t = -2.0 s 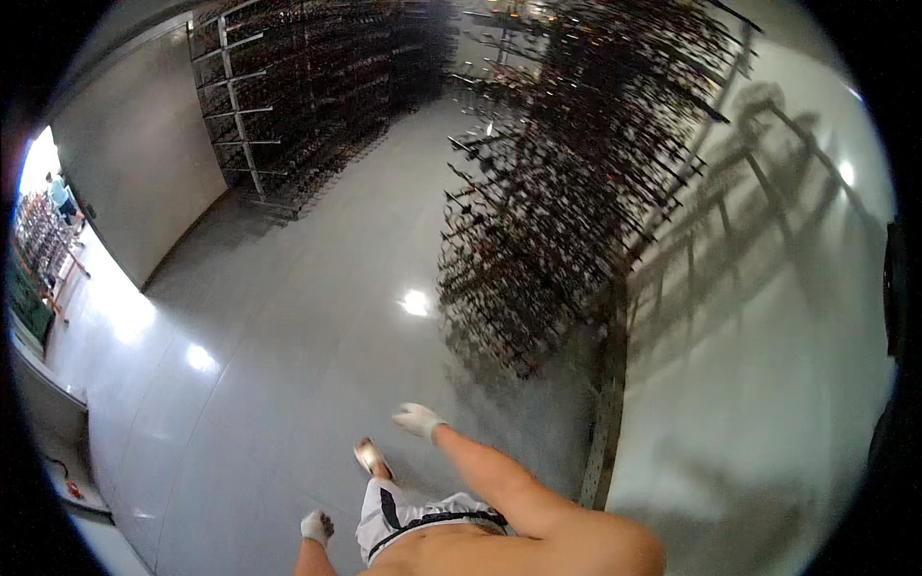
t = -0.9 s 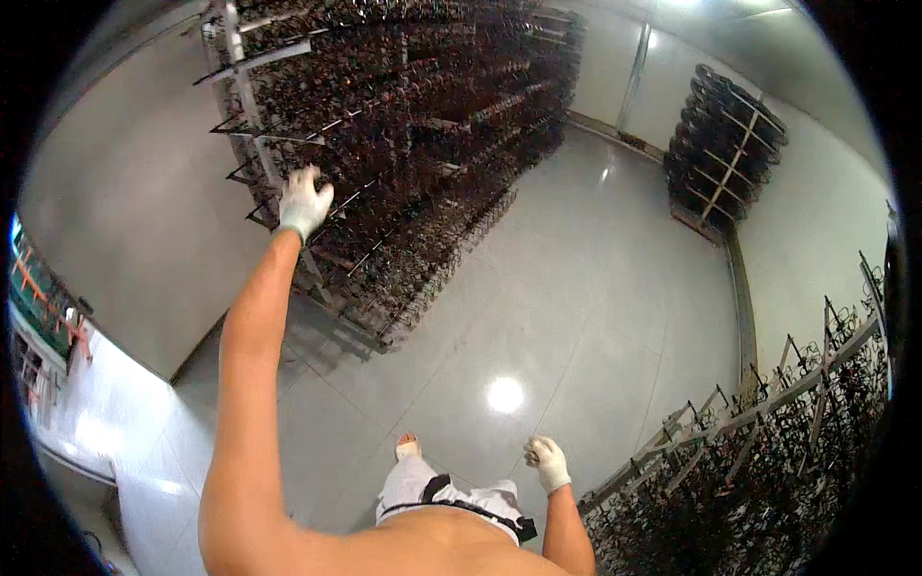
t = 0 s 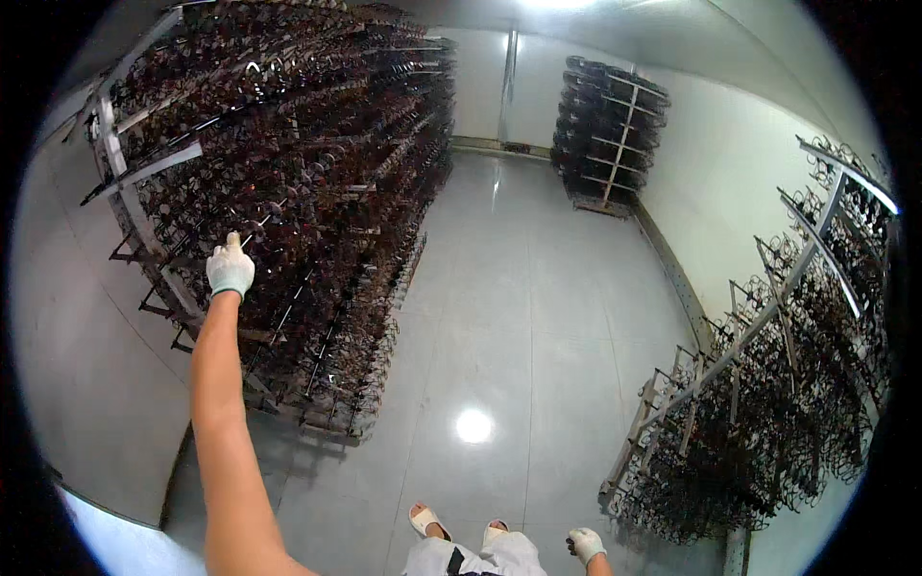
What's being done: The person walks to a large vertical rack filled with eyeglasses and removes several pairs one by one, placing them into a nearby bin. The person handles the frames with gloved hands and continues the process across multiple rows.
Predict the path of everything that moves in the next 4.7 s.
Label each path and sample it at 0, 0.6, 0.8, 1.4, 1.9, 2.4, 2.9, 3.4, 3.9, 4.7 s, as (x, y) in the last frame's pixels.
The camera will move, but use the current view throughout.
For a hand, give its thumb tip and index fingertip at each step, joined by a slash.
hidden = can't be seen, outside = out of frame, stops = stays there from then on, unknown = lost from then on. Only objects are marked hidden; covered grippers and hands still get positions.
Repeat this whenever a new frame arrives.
wheeled metal rack of eyeglass frames: (259, 216) (242, 284) (216, 320) (193, 472) hidden hidden hidden hidden hidden hidden
left hand: (239, 253)/(234, 236) (155, 414)/(146, 391) (133, 513)/(118, 490) unknown
right hand: (570, 542)/(571, 539) (538, 551)/(538, 549) (530, 541)/(528, 541) (604, 506)/(615, 462) outside unknown

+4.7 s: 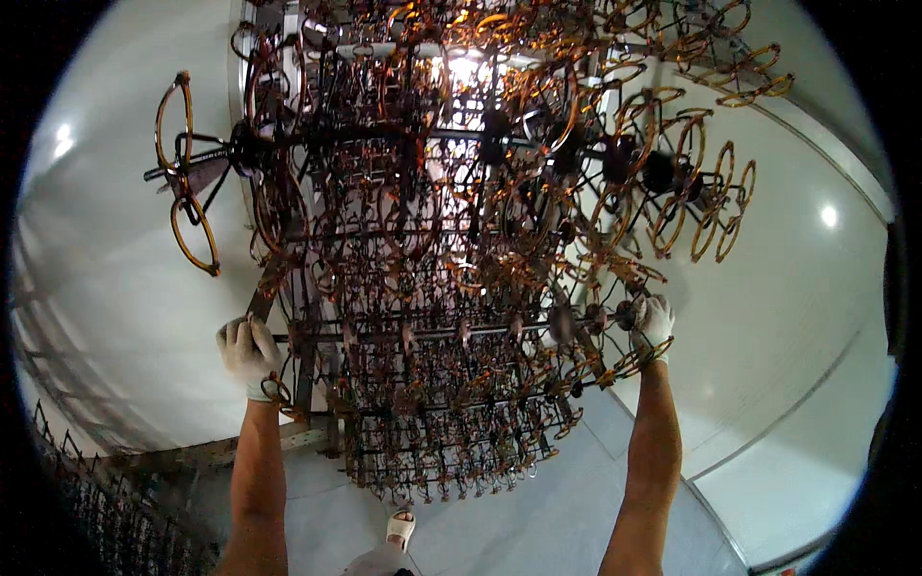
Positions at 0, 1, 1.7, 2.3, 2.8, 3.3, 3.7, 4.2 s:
wheeled metal rack of eyeglass frames: (454, 259) (518, 266) (555, 246) (584, 201) (582, 161) (590, 151) (593, 159) (597, 159)
left hand: (252, 323)/(255, 325) (387, 315)/(385, 320) (433, 254)/(428, 255) (453, 196)/(455, 198) (489, 176)/(491, 174) (522, 147)/(528, 147) (538, 151)/(538, 152) (533, 145)/(533, 146)
right hand: (642, 303)/(642, 304) (679, 292)/(678, 287) (691, 275)/(695, 268) (713, 279)/(718, 283) (683, 249)/(691, 256) (662, 226)/(669, 240) (658, 231)/(658, 247) (677, 229)/(683, 234)

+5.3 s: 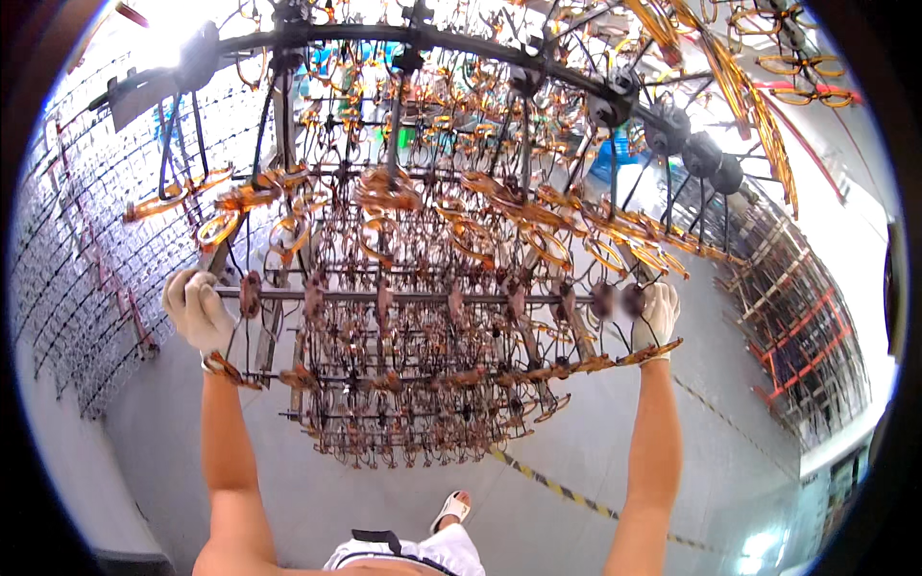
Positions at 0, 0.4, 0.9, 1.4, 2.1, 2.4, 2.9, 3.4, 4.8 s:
wheeled metal rack of eyeglass frames: (418, 245) (481, 195) (488, 166) (487, 160) (486, 150) (471, 138) (450, 126) (448, 114) (453, 93)
left hand: (206, 285)/(207, 279) (296, 214)/(290, 209) (351, 222)/(337, 220) (445, 203)/(433, 201) (507, 173)/(509, 168) (511, 160)/(519, 155) (503, 137)/(509, 132) (510, 148)/(514, 146) (550, 67)/(542, 65)
right hand: (647, 298)/(645, 297) (607, 223)/(606, 220) (579, 181)/(580, 179) (553, 156)/(553, 159) (516, 117)/(512, 118) (490, 104)/(488, 105) (466, 91)/(464, 92) (456, 86)/(455, 85) (480, 44)/(478, 46)

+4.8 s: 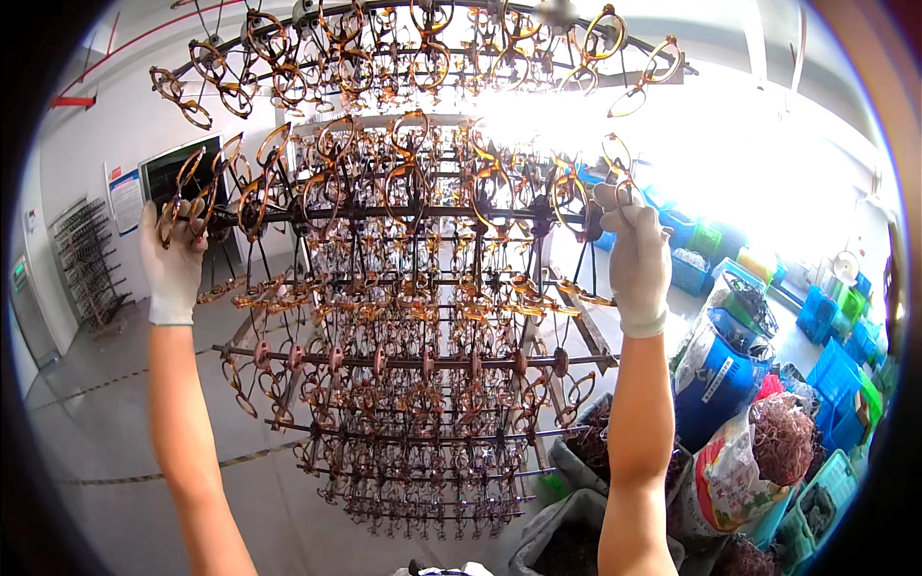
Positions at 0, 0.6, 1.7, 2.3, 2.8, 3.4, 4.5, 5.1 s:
bunch of tortoiseshell eyeglass frames: (184, 194) (169, 227) (178, 256) (258, 261) (250, 302) (296, 258) (154, 269) (158, 261)
bunch of amber eyeglass frames: (619, 173) (614, 291) (523, 319) (538, 274) (430, 301) (464, 227) (701, 338) (660, 262)
left hand: (153, 207)/(177, 201) (153, 254)/(171, 234) (189, 260)/(214, 253) (260, 224)/(273, 216) (241, 278)/(260, 267) (319, 223)/(333, 217) (162, 241)/(179, 221) (161, 257)/(170, 237)
right hand: (641, 215)/(617, 220) (583, 271)/(559, 281) (514, 259)/(512, 236) (499, 261)/(497, 225) (427, 266)/(434, 263) (414, 230)/(406, 256) (655, 312)/(629, 328) (634, 258)/(625, 247)

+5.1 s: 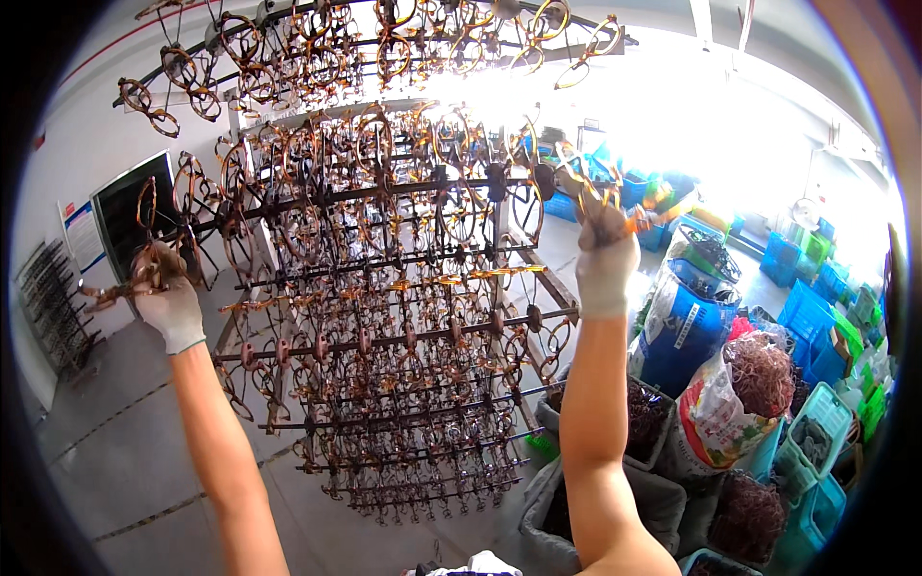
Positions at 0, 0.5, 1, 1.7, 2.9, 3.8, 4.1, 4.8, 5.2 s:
bunch of tortoiseshell eyeglass frames: (140, 276) (155, 318) (182, 260) (214, 275) (159, 317) (129, 71) (127, 62) (135, 80) (135, 58)
bunch of amber eyeglass frames: (622, 213) (577, 224) (510, 248) (438, 230) (451, 300) (635, 14) outside outside (592, 18)
left hand: (142, 272)/(149, 250) (159, 278)/(172, 280) (185, 241)/(194, 228) (242, 231)/(245, 228) (155, 285)/(175, 291) (117, 76)/(126, 63) (120, 63)/(140, 45) (125, 83)/(132, 68) (125, 71)/(134, 61)
right hand: (597, 212)/(588, 203) (550, 211)/(541, 197) (498, 231)/(487, 212) (422, 214)/(418, 200) (444, 263)/(428, 245) (602, 38)/(600, 18) (603, 10)/outside (618, 28)/(604, 19) (562, 55)/(554, 39)

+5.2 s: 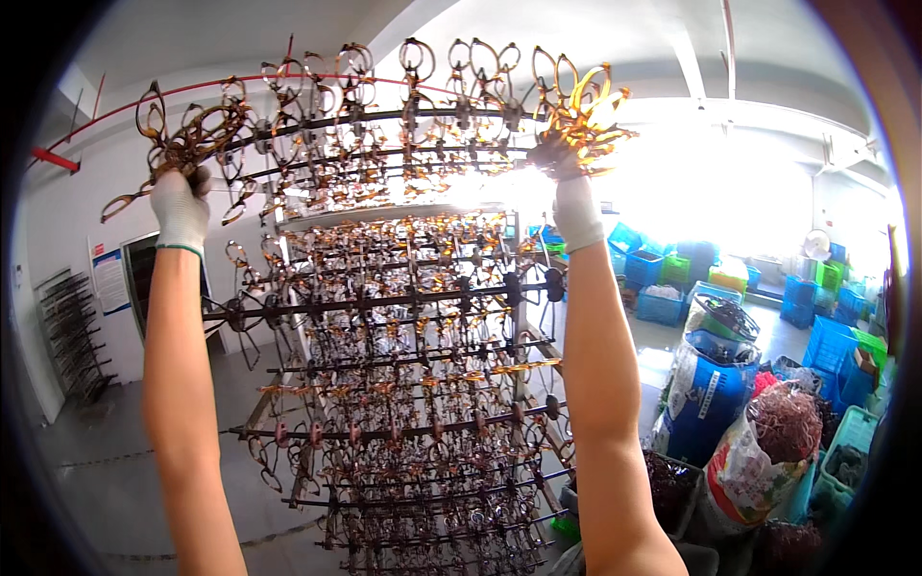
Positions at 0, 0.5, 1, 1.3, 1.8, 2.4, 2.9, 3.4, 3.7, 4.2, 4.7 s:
bunch of tortoiseshell eyeglass frames: (184, 144) (187, 139) (184, 172) (224, 186) (228, 141) (229, 149) (279, 152) (308, 119) (291, 126) (285, 97) (285, 125)
bunch of amber eyeglass frames: (581, 127) (575, 92) (582, 108) (611, 106) (522, 69) (513, 133) (452, 73) (440, 64) (475, 68) (408, 123) (389, 73)
left hand: (176, 154)/(184, 147) (178, 143)/(184, 138) (171, 163)/(187, 154) (211, 160)/(218, 157) (242, 143)/(245, 130) (210, 150)/(223, 136) (264, 127)/(273, 127) (267, 118)/(282, 106) (268, 120)/(284, 117) (257, 96)/(281, 85) (257, 114)/(278, 110)
right hand: (557, 168)/(549, 152) (544, 132)/(544, 111) (556, 155)/(552, 138) (546, 154)/(558, 132) (494, 121)/(485, 97) (470, 166)/(461, 158) (430, 113)/(421, 107) (436, 112)/(420, 87) (448, 103)/(434, 92) (377, 166)/(364, 144) (355, 114)/(355, 106)

